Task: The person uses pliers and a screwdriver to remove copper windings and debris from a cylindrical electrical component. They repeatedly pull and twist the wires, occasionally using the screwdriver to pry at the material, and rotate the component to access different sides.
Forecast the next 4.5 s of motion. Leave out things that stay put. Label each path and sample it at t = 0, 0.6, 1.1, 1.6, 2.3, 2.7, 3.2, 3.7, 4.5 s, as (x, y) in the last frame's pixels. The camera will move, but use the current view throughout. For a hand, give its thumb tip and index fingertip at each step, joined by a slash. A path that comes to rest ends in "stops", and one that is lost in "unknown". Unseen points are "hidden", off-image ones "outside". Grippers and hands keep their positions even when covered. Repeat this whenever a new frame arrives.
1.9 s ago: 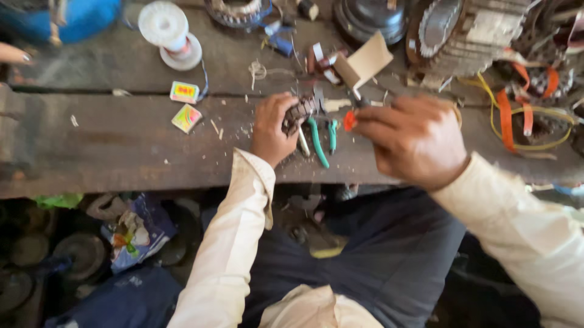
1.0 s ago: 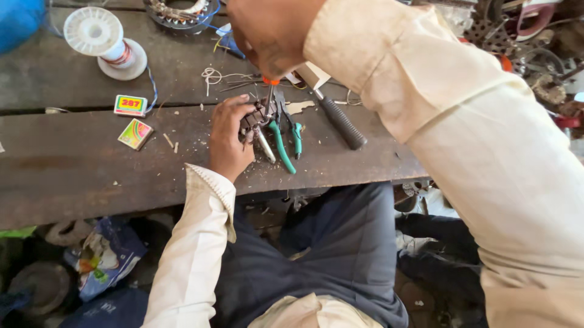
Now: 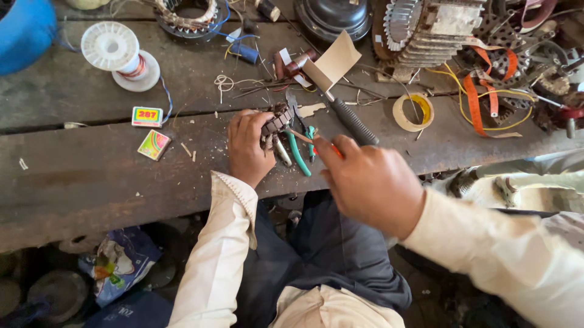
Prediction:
red-handled screwdriver: (328, 149) (330, 152) (324, 146) (320, 111) (316, 125) (318, 145) (315, 157) (324, 153) (266, 78)
left hand: (268, 136)/(268, 113) (269, 139)/(269, 114) (262, 140)/(265, 118) (261, 139)/(262, 117) (259, 141)/(261, 118) (258, 142)/(261, 118) (260, 139)/(264, 114) (258, 139)/(261, 116) (259, 135)/(256, 116)
right hand: (328, 175)/(321, 143) (345, 171)/(322, 143) (334, 157)/(317, 139) (338, 119)/(311, 115) (338, 129)/(306, 127) (325, 163)/(297, 138) (319, 175)/(307, 147) (334, 176)/(326, 146) (245, 45)/(253, 55)

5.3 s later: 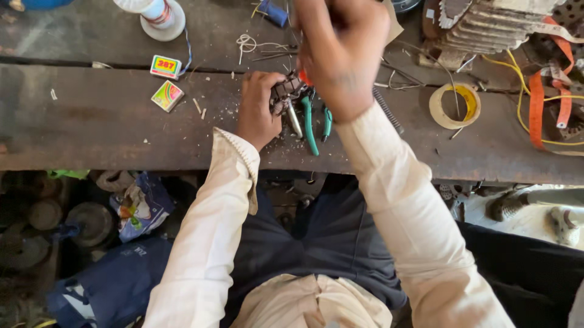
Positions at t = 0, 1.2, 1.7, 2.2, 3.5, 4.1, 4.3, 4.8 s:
round motor stator with shaft and copper windings: (287, 89) (293, 85) (292, 77) (294, 88) (290, 91) (301, 81) (293, 79) (296, 91)
red-handled screwdriver: (305, 75) (317, 104) (307, 65) (324, 121) (315, 110) (383, 90) (485, 54) (368, 142)
left hand: (278, 101)/(281, 76) (287, 111)/(284, 75) (290, 100)/(283, 66) (294, 113)/(286, 78) (288, 109)/(282, 77) (288, 93)/(287, 61) (283, 93)/(282, 62) (286, 105)/(284, 77)
right hand: outside/(315, 33) (328, 161)/(339, 159) (334, 109)/(339, 125) (324, 165)/(337, 168) (374, 124)/(348, 134) (495, 25)/(426, 58) (533, 73)/(479, 74) (346, 185)/(341, 176)

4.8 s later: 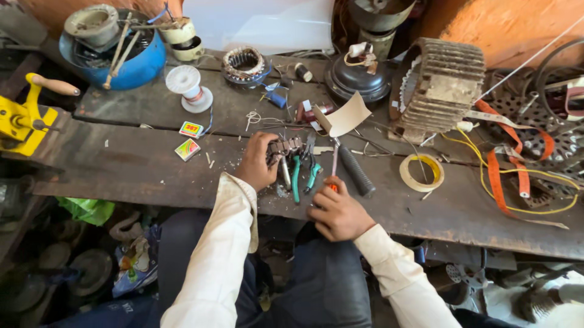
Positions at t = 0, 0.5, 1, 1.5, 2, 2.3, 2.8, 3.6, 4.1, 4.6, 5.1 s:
round motor stator with shaft and copper windings: (284, 148) (279, 149) (290, 132) (289, 137) (293, 147) (285, 151) (281, 163) (279, 170) (267, 156) (264, 161) (265, 163)
red-handled screwdriver: (333, 185) (323, 159) (336, 146) (334, 150) (337, 154) (319, 147) stops
green-handled pliers: (306, 167) (306, 167) (306, 167) (306, 167) (306, 167) (311, 162) (311, 172) (331, 160) (328, 171) (319, 167) (320, 149)
left hand: (277, 158)/(274, 136) (273, 160)/(269, 138) (287, 147)/(280, 124) (292, 157)/(282, 129) (293, 168)/(288, 134) (279, 148)/(281, 132) (292, 141)/(298, 145) (282, 135)/(282, 149) (245, 125)/(257, 143) (254, 153)/(254, 153) (262, 147)/(256, 142)
right hand: (318, 223)/(313, 213) (323, 184)/(319, 177) (331, 173)/(327, 162) (330, 176)/(327, 166) (324, 174)/(325, 159) (302, 180)/(315, 172) (304, 180)/(311, 173) (330, 166)/(321, 153) (318, 189)/(319, 175) (320, 184)/(309, 159) (320, 168)/(321, 144)

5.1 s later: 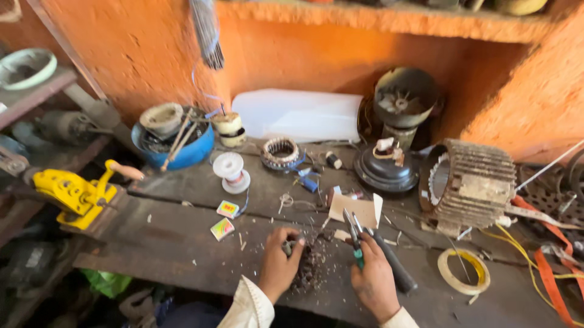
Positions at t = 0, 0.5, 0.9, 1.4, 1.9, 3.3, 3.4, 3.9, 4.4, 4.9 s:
round motor stator with shaft and copper windings: (303, 260) (302, 258) (304, 263) (306, 266) (306, 273) (306, 270) stops
green-handled pliers: (356, 244) (350, 262) (344, 268) (338, 278) (337, 306) (334, 300) (340, 297) (348, 279) (347, 293) (337, 272)
left hand: (301, 243)/(294, 238) (300, 242)/(299, 235) (299, 245)/(300, 239) (305, 247)/(310, 244) (309, 255)/(312, 250) stops
right hand: (358, 267)/(358, 241) (360, 289)/(353, 255) (359, 294)/(348, 264) (356, 299)/(346, 280) outside/(341, 322) (350, 325)/(345, 307) (351, 317)/(351, 302) (371, 305)/(357, 281) (353, 302)/(351, 288) (354, 291)/(339, 268)

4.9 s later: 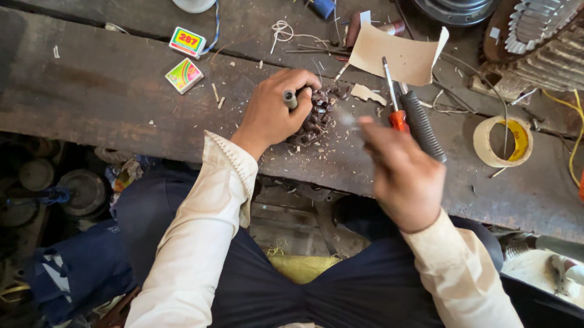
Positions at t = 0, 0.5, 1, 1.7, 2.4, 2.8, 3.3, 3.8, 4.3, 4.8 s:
round motor stator with shaft and copper windings: (307, 115) (307, 114) (304, 111) (290, 105) (279, 99) (246, 55) (300, 91) (301, 97) (289, 91) (292, 91)
red-handled screwdriver: (397, 116) (397, 116) (397, 116) (397, 116) (397, 116) (397, 116) (395, 122) (373, 136) (358, 149) (354, 133)
green-handled pliers: (358, 129) (356, 127) (367, 132) (380, 137) (369, 126) (350, 123) (354, 130) stops
curved beige cardboard sheet: (397, 56) (397, 56) (397, 56) (397, 56) (397, 56) (397, 56) (397, 56) (392, 74) (397, 75) (397, 75)
left hand: (307, 93)/(313, 86) (307, 92)/(313, 84) (306, 92)/(312, 80) (261, 67)/(308, 62) (250, 57)/(292, 41) (190, 11)/(242, 9) (311, 66)/(300, 56) (308, 65)/(297, 71) (297, 54)/(288, 64) (297, 56)/(293, 66)
right hand: (370, 150)/(359, 121) (377, 152)/(355, 120) (371, 151)/(359, 118) (364, 149)/(379, 105) (353, 142)/(372, 113) (347, 135)/(360, 128) (390, 133)/(400, 114) (368, 144)/(371, 120) (353, 158)/(352, 136) (347, 140)/(352, 122)

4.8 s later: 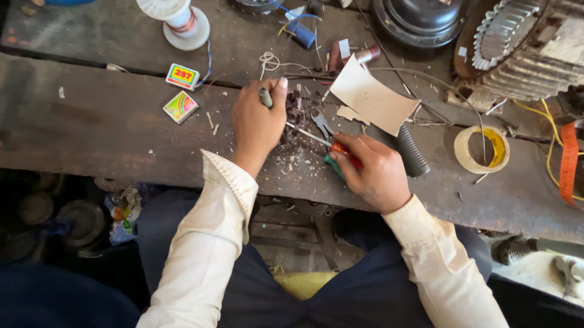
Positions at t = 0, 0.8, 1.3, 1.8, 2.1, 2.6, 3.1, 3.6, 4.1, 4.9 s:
round motor stator with shaft and copper windings: (281, 113) (288, 110) (287, 126) (302, 116) (309, 114) (316, 112) (319, 124) (323, 115) (304, 94) (320, 111)
red-handled screwdriver: (337, 148) (367, 96) (361, 118) (368, 120) (368, 121) (359, 135) (348, 169) (390, 126) (393, 91) (361, 122)
green-handled pliers: (328, 138) (328, 138) (328, 138) (328, 138) (328, 138) (328, 138) (328, 138) (328, 138) (328, 138) (340, 146)
curved beige cardboard sheet: (373, 97) (373, 97) (373, 97) (373, 97) (373, 97) (373, 97) (373, 97) (373, 97) (357, 76) (332, 49)
left hand: (284, 82)/(281, 90) (272, 129)/(267, 73) (299, 160)/(282, 103) (316, 154)/(304, 93) (317, 141)/(309, 94) (318, 132)/(315, 82) (327, 147)/(343, 102) (336, 126)/(329, 101) (289, 83)/(301, 73) (318, 110)/(311, 101)
right hand: (334, 155)/(337, 138) (367, 99)/(368, 84) (366, 122)/(365, 100) (371, 129)/(376, 107) (367, 149)/(366, 121) (350, 147)/(341, 127) (343, 191)/(338, 153) (460, 91)/(465, 90) (437, 93)/(446, 94) (341, 133)/(345, 132)

